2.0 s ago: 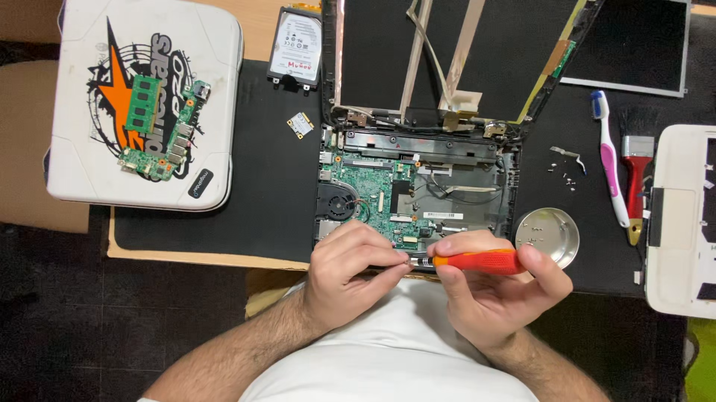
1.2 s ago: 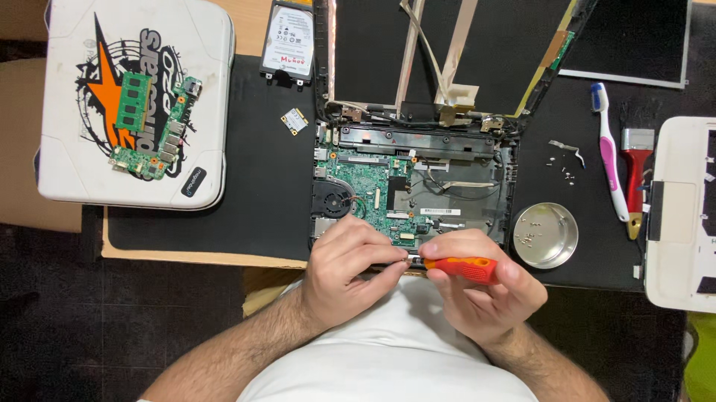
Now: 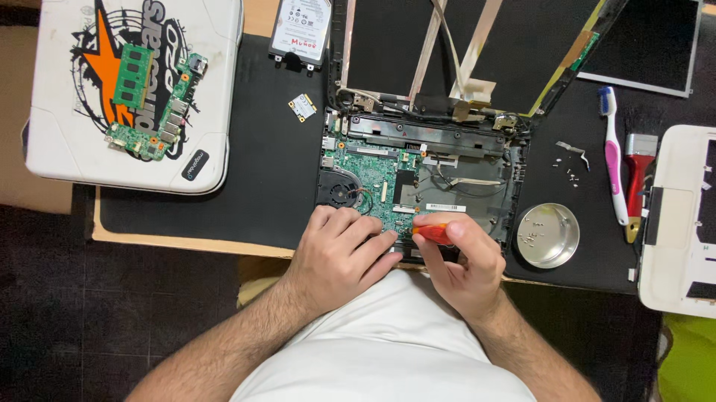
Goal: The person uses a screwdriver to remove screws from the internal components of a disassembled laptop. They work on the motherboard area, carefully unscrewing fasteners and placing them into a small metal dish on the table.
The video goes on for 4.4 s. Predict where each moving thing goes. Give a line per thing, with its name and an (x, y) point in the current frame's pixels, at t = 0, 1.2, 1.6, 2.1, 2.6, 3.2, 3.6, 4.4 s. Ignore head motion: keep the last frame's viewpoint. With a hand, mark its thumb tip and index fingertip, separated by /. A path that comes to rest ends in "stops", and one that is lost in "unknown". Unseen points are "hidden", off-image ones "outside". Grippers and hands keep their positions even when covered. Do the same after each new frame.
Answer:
red and orange screwdriver: (433, 232) (423, 233) (415, 232) (420, 232) (416, 234) (416, 234) (419, 236) (424, 233)
right hand: (417, 234)/(447, 222) (414, 234)/(431, 223) (411, 234)/(416, 222) (415, 237)/(421, 228) (412, 236)/(419, 225) (410, 234)/(417, 227) (410, 236)/(419, 231) (414, 237)/(431, 233)

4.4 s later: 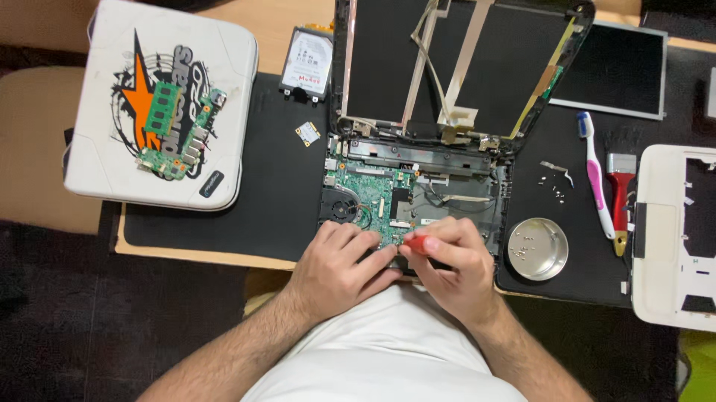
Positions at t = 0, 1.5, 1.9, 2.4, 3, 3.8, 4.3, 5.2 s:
left hand: (399, 266)/(395, 251) (401, 273)/(373, 265) (400, 273)/(376, 262) (400, 274)/(380, 258) stops

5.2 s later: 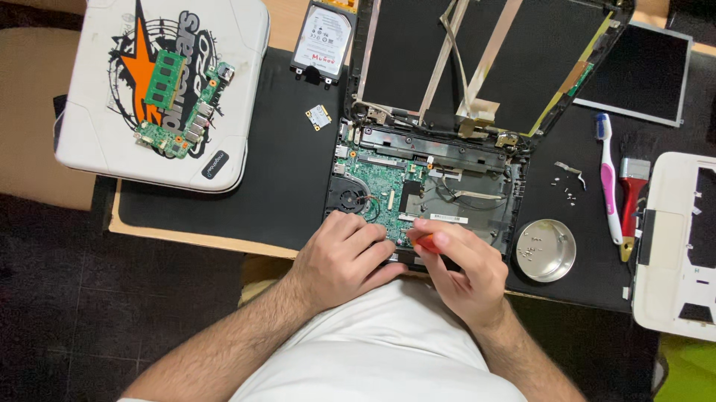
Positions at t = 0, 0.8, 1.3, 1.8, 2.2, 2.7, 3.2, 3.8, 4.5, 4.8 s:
red and orange screwdriver: (426, 241) (429, 240) (425, 238) (434, 242) (431, 242) (428, 242) (442, 244) (438, 247) stops
right hand: (417, 244)/(429, 234) (418, 237)/(434, 227) (421, 241)/(434, 223) (419, 241)/(443, 233) (415, 245)/(438, 236) (421, 248)/(435, 235) (427, 244)/(456, 236) (422, 248)/(448, 241) stops

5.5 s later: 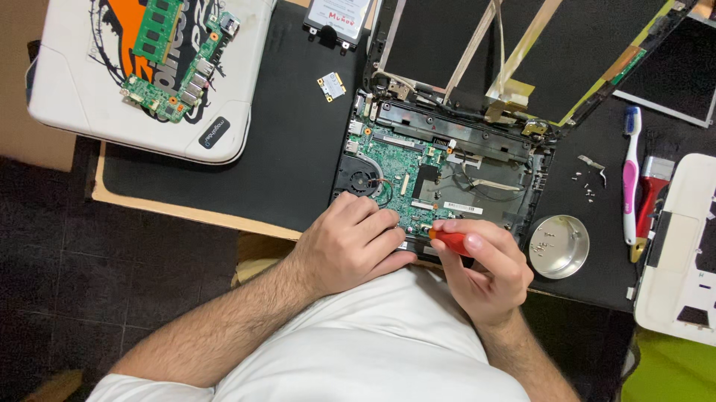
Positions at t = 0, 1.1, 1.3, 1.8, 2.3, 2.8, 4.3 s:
red and orange screwdriver: (451, 240) (517, 259) (519, 289) (489, 301) (498, 312) (449, 322) (440, 247)
left hand: (418, 256)/(396, 240) (418, 265)/(396, 247) (386, 256)/(366, 239) (360, 250)/(345, 248) (355, 219)/(347, 222) (373, 238)/(387, 239) (380, 223)/(373, 224)
right hand: (432, 238)/(462, 237) (498, 265)/(558, 238) (490, 278)/(502, 263) (471, 283)/(480, 275) (472, 288)/(478, 286) (421, 311)/(423, 302) (420, 244)/(436, 237)

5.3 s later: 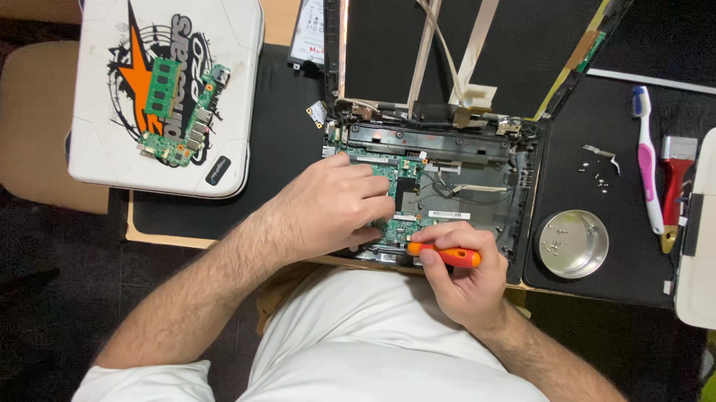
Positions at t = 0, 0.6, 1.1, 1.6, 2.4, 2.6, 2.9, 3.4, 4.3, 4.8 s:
red and orange screwdriver: (443, 255) (446, 266) (444, 268) (441, 270) (447, 278) (445, 275) (432, 230) (368, 133) (373, 134) (365, 142)
left hand: (373, 229)/(377, 213) (367, 212)/(356, 202) (378, 216)/(376, 196) (374, 210)/(376, 196) (333, 136)/(331, 135) (335, 138)/(325, 131) (339, 145)/(315, 85) (342, 153)/(322, 88) (333, 138)/(323, 131) (334, 149)/(321, 114)
right hand: (423, 247)/(438, 248) (423, 258)/(440, 258) (422, 263)/(438, 256) (422, 266)/(436, 259) (430, 276)/(437, 264) (428, 276)/(433, 262) (416, 234)/(422, 222) (354, 138)/(361, 125) (360, 140)/(366, 128) (352, 149)/(358, 133)

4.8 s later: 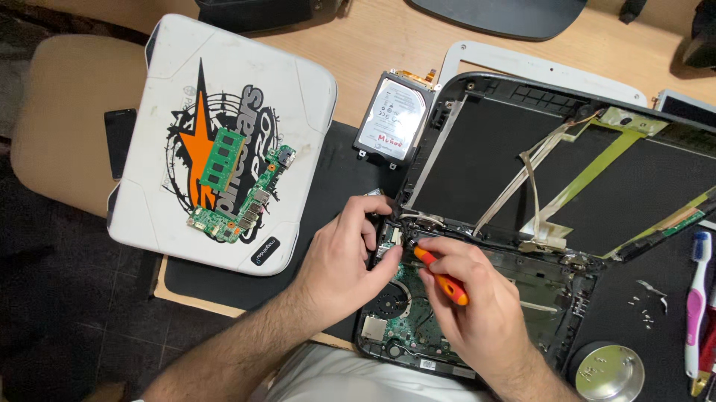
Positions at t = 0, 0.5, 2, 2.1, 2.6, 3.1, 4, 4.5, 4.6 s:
red and orange screwdriver: (441, 276) (441, 278) (448, 274) (448, 276) (460, 279) (458, 272) (453, 276) stops
left hand: (394, 251)/(387, 213) (393, 245)/(388, 196) (398, 244)/(398, 237) (400, 248)/(399, 238) (397, 247)/(394, 234) (401, 249)/(396, 235) (397, 249)/(396, 235) (395, 248)/(388, 225) (392, 249)/(385, 216)
right hand: (424, 276)/(435, 267) (423, 276)/(435, 268) (430, 274)/(447, 268) (430, 275)/(446, 269) (441, 274)/(458, 271) (441, 270)/(458, 267) (435, 275)/(452, 268) stops

